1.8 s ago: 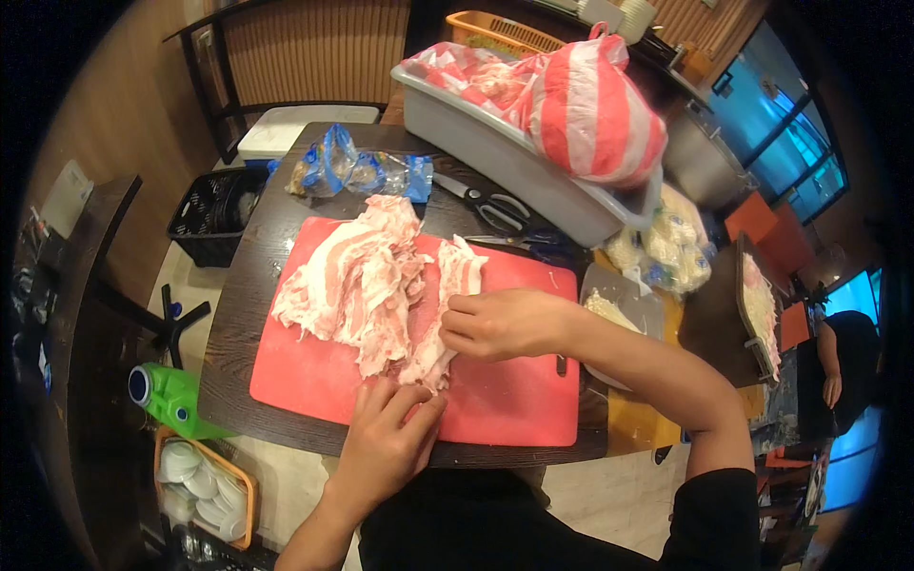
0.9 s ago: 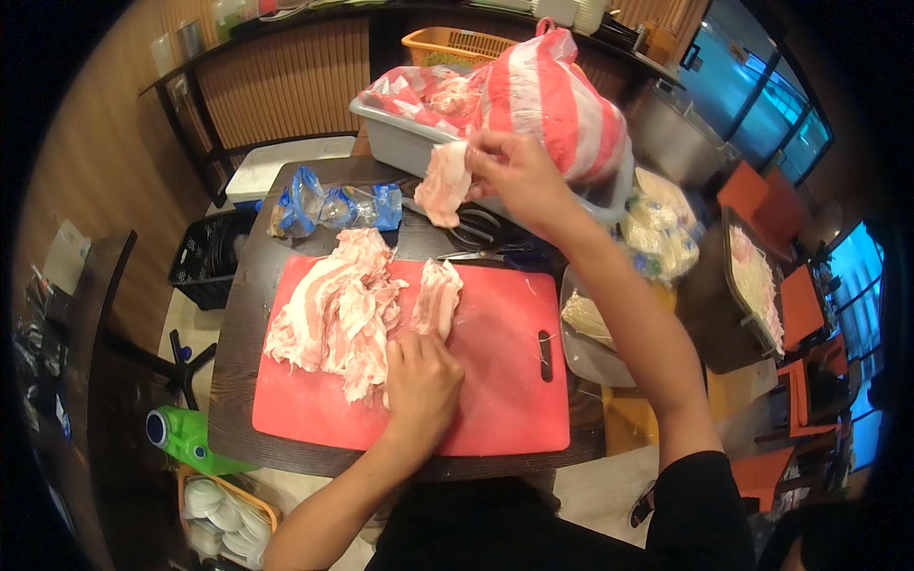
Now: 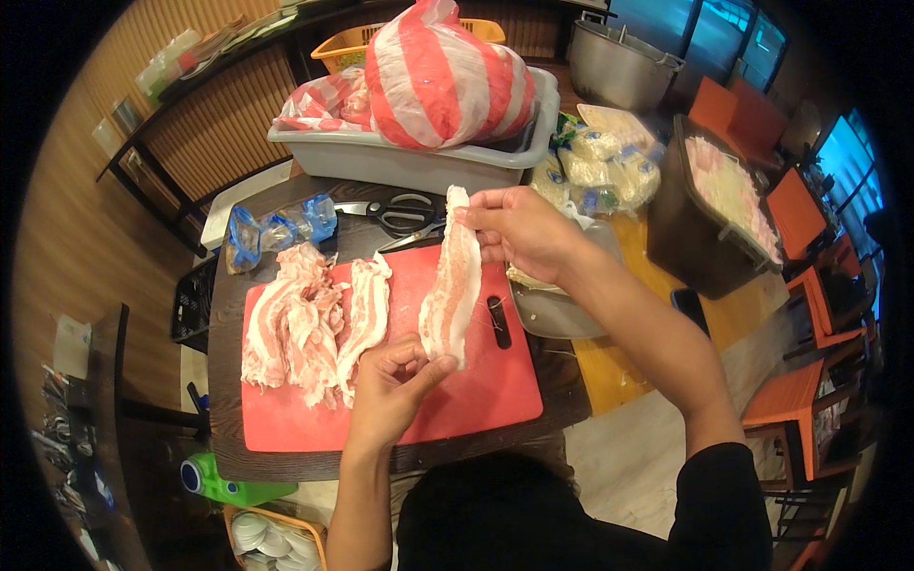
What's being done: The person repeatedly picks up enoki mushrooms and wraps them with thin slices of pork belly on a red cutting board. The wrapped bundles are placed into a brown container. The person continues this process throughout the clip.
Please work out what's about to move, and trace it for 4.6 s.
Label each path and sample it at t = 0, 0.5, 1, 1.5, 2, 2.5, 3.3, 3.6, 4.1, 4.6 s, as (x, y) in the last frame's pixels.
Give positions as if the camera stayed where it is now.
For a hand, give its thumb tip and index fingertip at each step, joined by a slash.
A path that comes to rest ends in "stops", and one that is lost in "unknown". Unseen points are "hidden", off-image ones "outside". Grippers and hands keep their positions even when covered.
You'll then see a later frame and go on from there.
thin pork belly slice: (453, 281) (431, 201) (435, 346) (440, 336) (440, 331) (405, 249) (453, 328) stops
small enoki mushroom bunch: hidden hidden hidden hidden hidden hidden hidden hidden (550, 265) (676, 186)
left hand: (450, 361)/(446, 365) (401, 294)/(404, 281) (415, 381)/(425, 351) (444, 413)/(454, 373) (447, 416)/(456, 380) (408, 431)/(423, 397) (419, 425)/(455, 385) (421, 417)/(461, 381) (546, 292)/(543, 260) (499, 259)/(519, 228)
right hand: (455, 214)/(451, 220) (441, 149)/(431, 149) (461, 326)/(444, 314) (445, 303)/(436, 297) (433, 288)/(431, 278) (415, 210)/(413, 191) (516, 417)/(517, 404) (572, 281)/(574, 266) (572, 276)/(572, 269) (667, 220)/(666, 220)

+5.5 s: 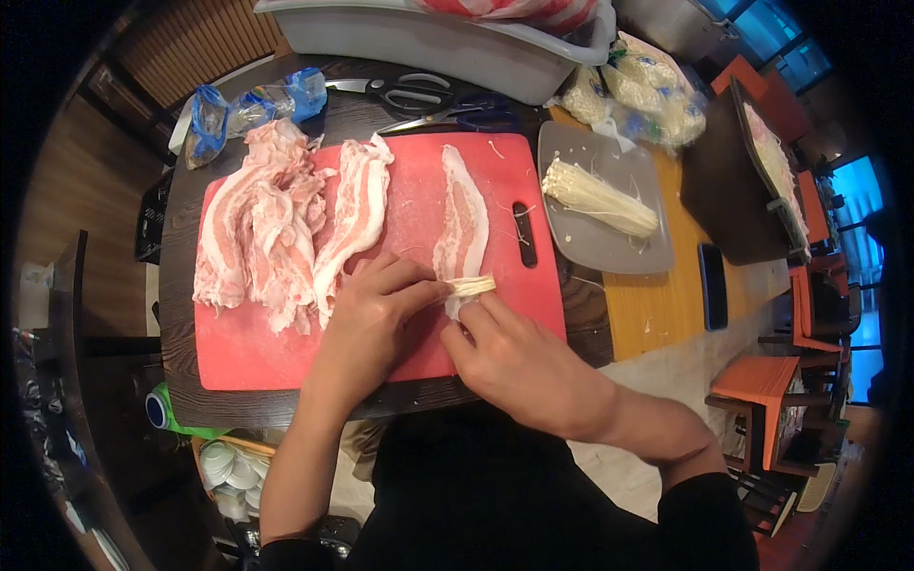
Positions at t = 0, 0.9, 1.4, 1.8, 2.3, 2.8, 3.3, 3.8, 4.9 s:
thin pork belly slice: (463, 233) (467, 214) (466, 205) (463, 204) (476, 253) (470, 234) (461, 223) (460, 200) (746, 114)
small enoki mushroom bunch: (463, 287) (461, 275) (463, 272) (454, 261) (471, 316) (467, 285) (458, 247) (446, 204) hidden
left hand: (423, 314)/(441, 293) (446, 296)/(449, 273) (442, 292)/(445, 268) (430, 288)/(442, 260) (461, 328)/(464, 304) (459, 298)/(455, 276) (459, 272)/(451, 235) (427, 213)/(425, 188) (251, 233)/(244, 201)
right hand: (481, 356)/(467, 337) (476, 295)/(472, 283) (471, 286)/(472, 260) (465, 259)/(463, 240) (503, 335)/(495, 318) (491, 302)/(484, 280) (483, 251)/(477, 228) (467, 212)/(458, 195) (756, 142)/(757, 135)

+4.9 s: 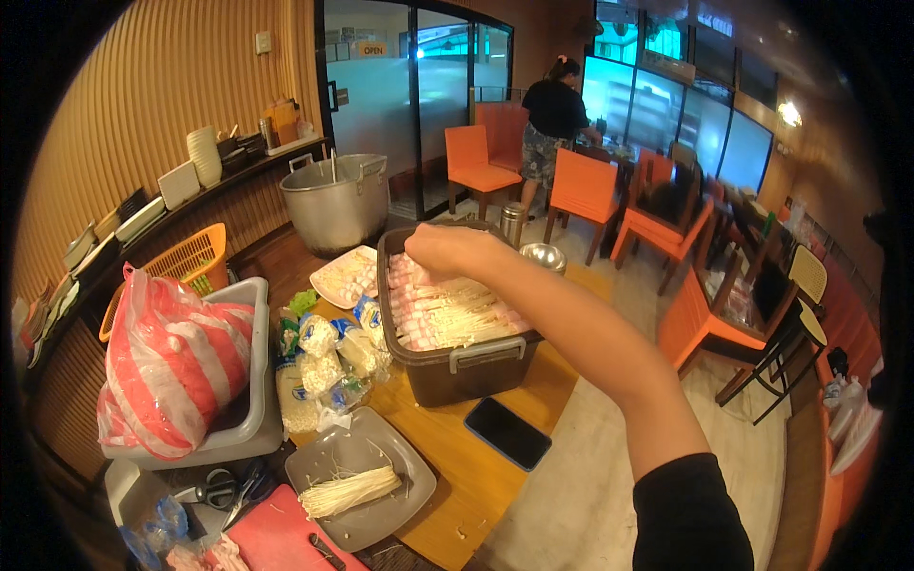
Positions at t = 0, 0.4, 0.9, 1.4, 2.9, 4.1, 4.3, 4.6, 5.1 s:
thin pork belly slice: hidden hidden (264, 560) (271, 554) outside outside stops
small enoki mushroom bunch: hidden hidden hidden hidden hidden hidden (345, 488) (340, 489) (366, 417)
left hand: outside outside outside outside outside/(245, 561) (302, 529)/(286, 508) (317, 507)/(298, 475) (332, 516)/(310, 476) (350, 493)/(339, 473)
right hand: (437, 274)/(435, 264) (405, 259)/(410, 257) (250, 551)/(238, 536) (255, 554)/(237, 539) (119, 553)/(114, 539) (366, 485)/(361, 475) (364, 484)/(361, 476) (359, 484)/(360, 474) (367, 441)/(369, 439)

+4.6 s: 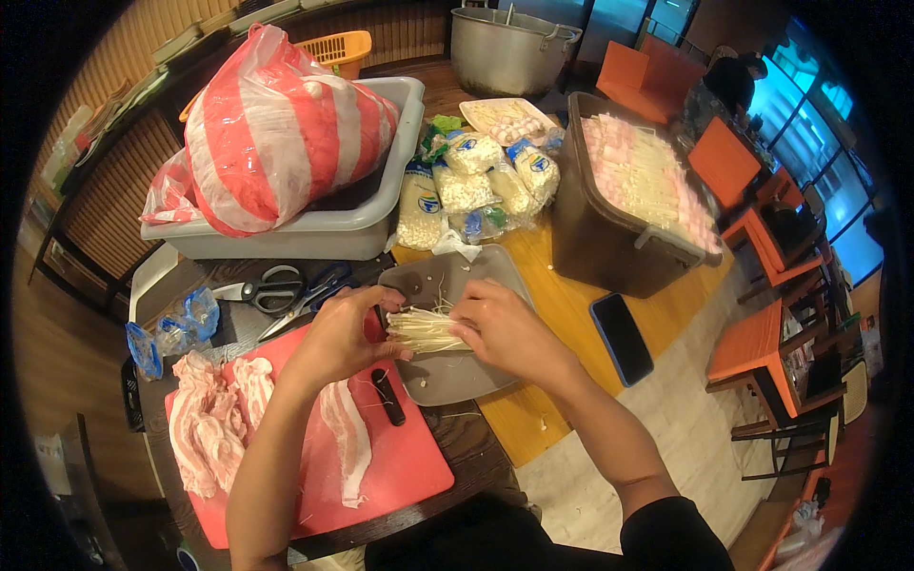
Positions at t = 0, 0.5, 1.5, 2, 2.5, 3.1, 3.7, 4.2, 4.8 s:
thin pork belly slice: (347, 435) (347, 435) (347, 435) (333, 419) (334, 412) (333, 397) (334, 384) (341, 406) (346, 390)
small enoki mushroom bunch: (428, 328) (501, 257) (359, 475) (288, 466) (358, 451) (349, 432) (336, 403) (340, 427) (338, 389)
left hand: (404, 356)/(398, 301) (437, 336)/(431, 309) (340, 486)/(345, 470) (358, 480)/(360, 463) (347, 468)/(350, 450) (354, 450)/(348, 427) (342, 418)/(334, 399) (349, 438)/(341, 421) (341, 399)/(339, 373)
right hand: (453, 329)/(459, 318) (491, 284)/(491, 283) (371, 507)/(362, 496) (380, 455)/(370, 446) (378, 458)/(367, 449) (367, 438)/(358, 427) (360, 402)/(344, 389) (371, 430)/(359, 418) (366, 396)/(352, 381)

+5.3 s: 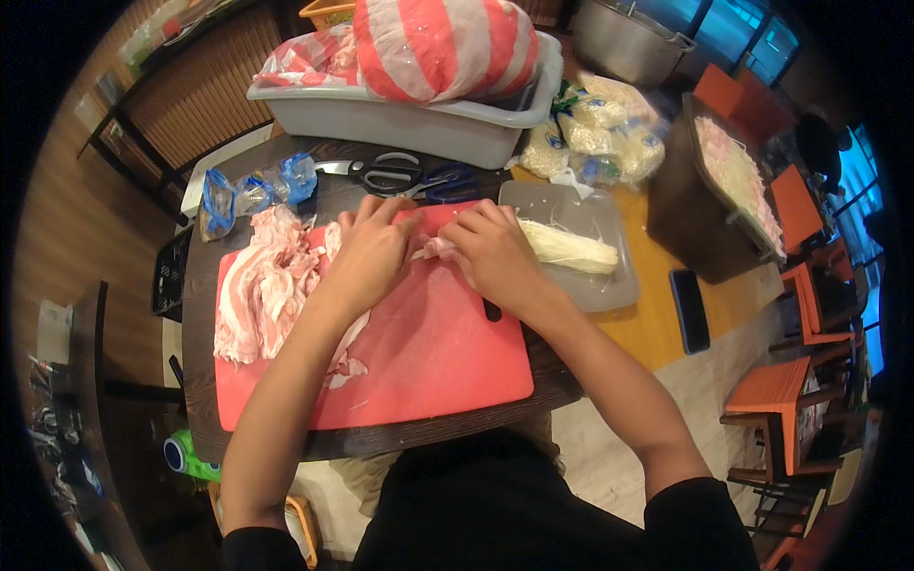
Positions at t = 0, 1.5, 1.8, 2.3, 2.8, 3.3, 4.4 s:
thin pork belly slice: hidden hidden (355, 285) (373, 282) (370, 257) (360, 251) (358, 255)
left hand: (410, 243)/(421, 210) (258, 374)/(253, 348) (348, 383)/(345, 349) (352, 381)/(343, 363) (382, 328)/(375, 290) stops
right hand: (448, 251)/(445, 236) (714, 135)/(710, 128) (375, 264)/(368, 243) (375, 251)/(361, 229) (381, 232)/(381, 220) (372, 214)/(367, 205) (352, 259)/(354, 240)

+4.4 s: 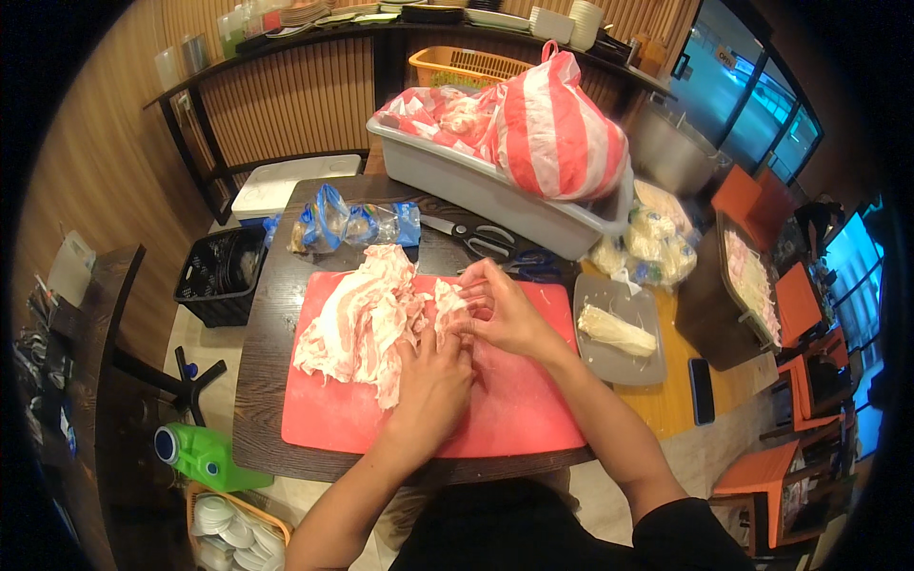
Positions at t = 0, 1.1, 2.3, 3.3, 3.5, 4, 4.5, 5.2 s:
thin pork belly slice: (451, 308) (568, 314) (502, 358) (499, 374) stops
small enoki mushroom bunch: hidden hidden hidden (595, 327) (610, 314) (600, 319) (659, 290) (491, 345)
left hand: (463, 370)/(461, 339) (412, 407)/(444, 381) (453, 394)/(463, 367) (590, 341)/(590, 310) (589, 338)/(585, 312) (604, 326)/(602, 303) (598, 339)/(592, 330) (361, 330)/(361, 321)
right hand: (453, 311)/(456, 295) (599, 268)/(586, 255) (516, 469)/(514, 450) (613, 340)/(614, 335) (622, 331)/(621, 327) (613, 340)/(615, 332) (657, 311)/(659, 304) (535, 363)/(536, 343)

